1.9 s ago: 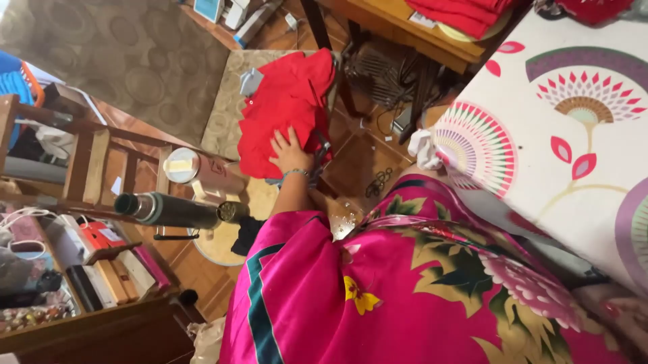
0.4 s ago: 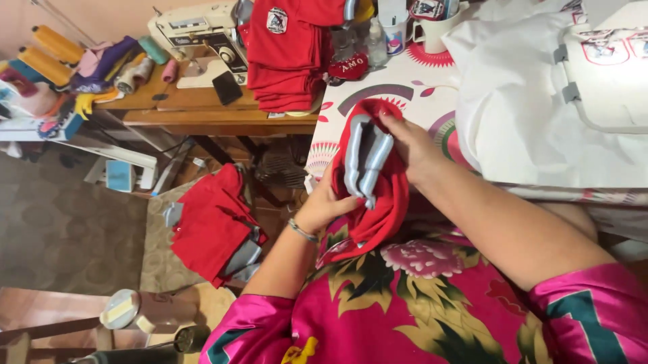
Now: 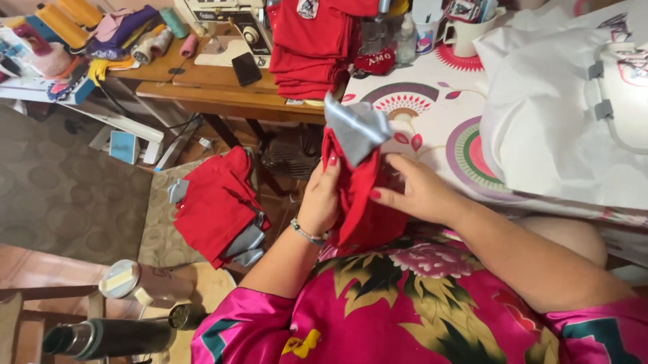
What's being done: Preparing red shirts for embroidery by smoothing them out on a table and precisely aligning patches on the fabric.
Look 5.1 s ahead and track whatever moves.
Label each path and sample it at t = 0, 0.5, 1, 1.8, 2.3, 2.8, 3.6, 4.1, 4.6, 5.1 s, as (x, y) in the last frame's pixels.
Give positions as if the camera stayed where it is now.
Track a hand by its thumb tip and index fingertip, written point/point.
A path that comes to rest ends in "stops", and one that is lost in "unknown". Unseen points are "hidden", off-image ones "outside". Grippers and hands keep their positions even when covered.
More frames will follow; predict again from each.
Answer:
red polo shirt with gray collar: (360, 192) (366, 194) (361, 189) (416, 129) (392, 103) (352, 150) (391, 169) (396, 162) stops
left hand: (334, 158)/(348, 153) (287, 151)/(291, 150) (336, 193)/(352, 154) (310, 260)/(356, 194) (223, 62)/(235, 52) (203, 67)/(214, 58) (382, 154)/(373, 128) (385, 132)/(377, 127) (374, 121)/(380, 113) (376, 120)/(382, 108)
right hand: (375, 198)/(383, 161) (418, 142)/(416, 140) (338, 185)/(333, 151) (403, 48)/(383, 50) unknown

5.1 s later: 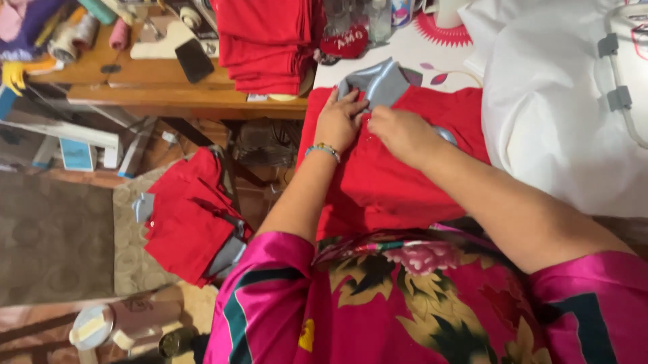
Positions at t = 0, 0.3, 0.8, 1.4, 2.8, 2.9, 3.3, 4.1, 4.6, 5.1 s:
red polo shirt with gray collar: (390, 167) (388, 168) (387, 167) (376, 170) (390, 163) (389, 163) (381, 165) (391, 155) stops
left hand: (361, 115)/(367, 101) (361, 119)/(367, 100) (368, 116)/(369, 102) (373, 129)/(365, 100) (376, 162)/(375, 131) (371, 161)/(372, 130) (376, 143)/(374, 115) (381, 106)/(384, 89) (387, 156)/(380, 122) (403, 89)/(405, 70)
right hand: (373, 130)/(374, 131) (369, 125)/(370, 120) (378, 139)/(387, 140) (372, 142)/(377, 143) (477, 147)/(468, 124) (481, 145)/(470, 122) (425, 136)/(418, 114) (431, 116)/(434, 88) (416, 179)/(427, 139) (454, 200)/(457, 198)

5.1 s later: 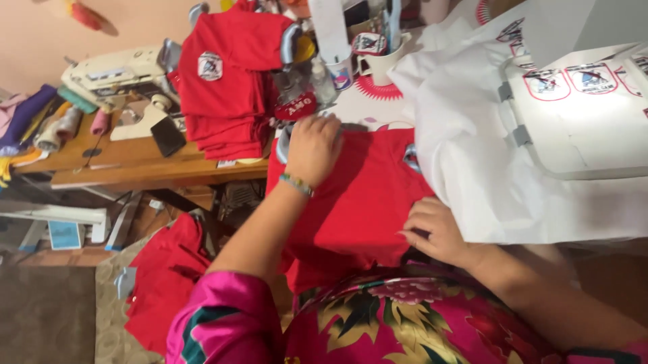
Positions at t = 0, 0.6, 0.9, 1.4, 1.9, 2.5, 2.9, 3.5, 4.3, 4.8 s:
white embroidered logo patch: (369, 43) (369, 43) (369, 37) (370, 38) (370, 37) (372, 135) (358, 199) (348, 183) (349, 182) (350, 178)
left hand: (341, 139)/(339, 122) (354, 44)/(351, 51) (346, 42)/(342, 54) (352, 42)/(347, 55) (352, 42)/(347, 55) (355, 151)/(357, 147) (354, 234)/(354, 218) (327, 229)/(306, 183) (321, 225)/(295, 181) (322, 224)/(295, 181)
right hand: (400, 235)/(404, 232) (404, 227)/(409, 232) (403, 227)/(408, 230) (400, 229)/(407, 232) (400, 228)/(409, 232) (407, 211)/(397, 211) (368, 198)/(360, 184) (352, 181)/(349, 165) (354, 178)/(352, 167) (356, 171)/(357, 163)

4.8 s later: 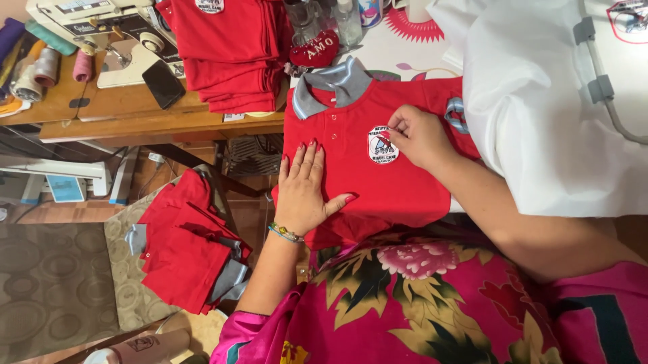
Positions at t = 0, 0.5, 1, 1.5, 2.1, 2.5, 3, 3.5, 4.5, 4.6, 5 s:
left hand: (354, 199)/(322, 148) (353, 199)/(321, 150) (353, 200)/(320, 150) (360, 175)/(347, 137) (402, 210)/(380, 161) (403, 208)/(377, 158) (402, 210)/(384, 160) (403, 210)/(382, 161) (398, 210)/(374, 163) (395, 204)/(371, 161) (392, 198)/(364, 156)
right hand: (389, 136)/(391, 126) (387, 132)/(389, 121) (386, 141)/(388, 132) (385, 143)/(388, 135) (385, 142)/(388, 134) (386, 138)/(388, 132) (392, 132)/(390, 126) (390, 132)/(388, 125) (385, 158)/(377, 140) (383, 166)/(376, 141) (382, 169)/(377, 140)

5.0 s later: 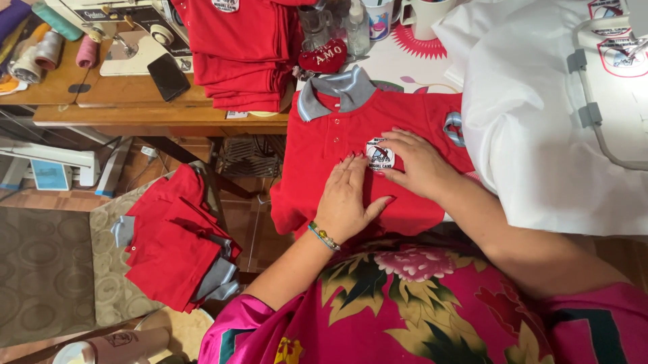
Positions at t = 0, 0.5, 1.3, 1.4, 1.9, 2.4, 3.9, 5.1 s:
small sewing pin: hidden hidden hidden hidden hidden (323, 52) (406, 137) (399, 141)
left hand: (392, 201)/(367, 159) (348, 190)/(324, 154) (390, 207)/(387, 155) (389, 207)/(389, 158) (389, 208)/(390, 160) (391, 204)/(392, 156) (363, 174)/(362, 152) (371, 177)/(372, 152)
right hand: (382, 173)/(379, 145) (384, 176)/(381, 146) (385, 176)/(382, 141) (390, 173)/(382, 134) (336, 47)/(325, 38) (330, 51)/(323, 46) (406, 137)/(405, 133) (402, 144)/(400, 138)

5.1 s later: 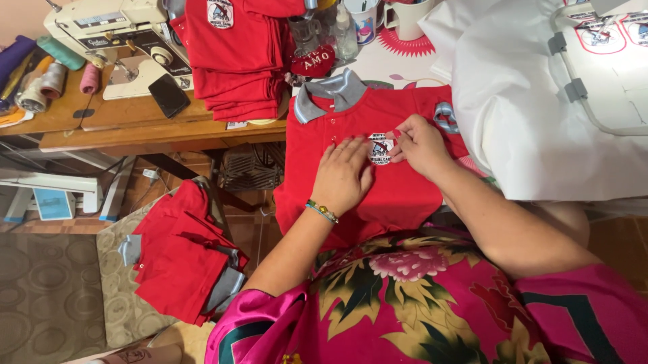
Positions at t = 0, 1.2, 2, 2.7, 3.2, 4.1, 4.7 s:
left hand: (372, 167)/(371, 143) (360, 133)/(340, 117) (378, 146)/(370, 122) (376, 147)/(373, 126) (378, 144)/(375, 132) (369, 144)/(369, 126) (370, 146)/(372, 129)

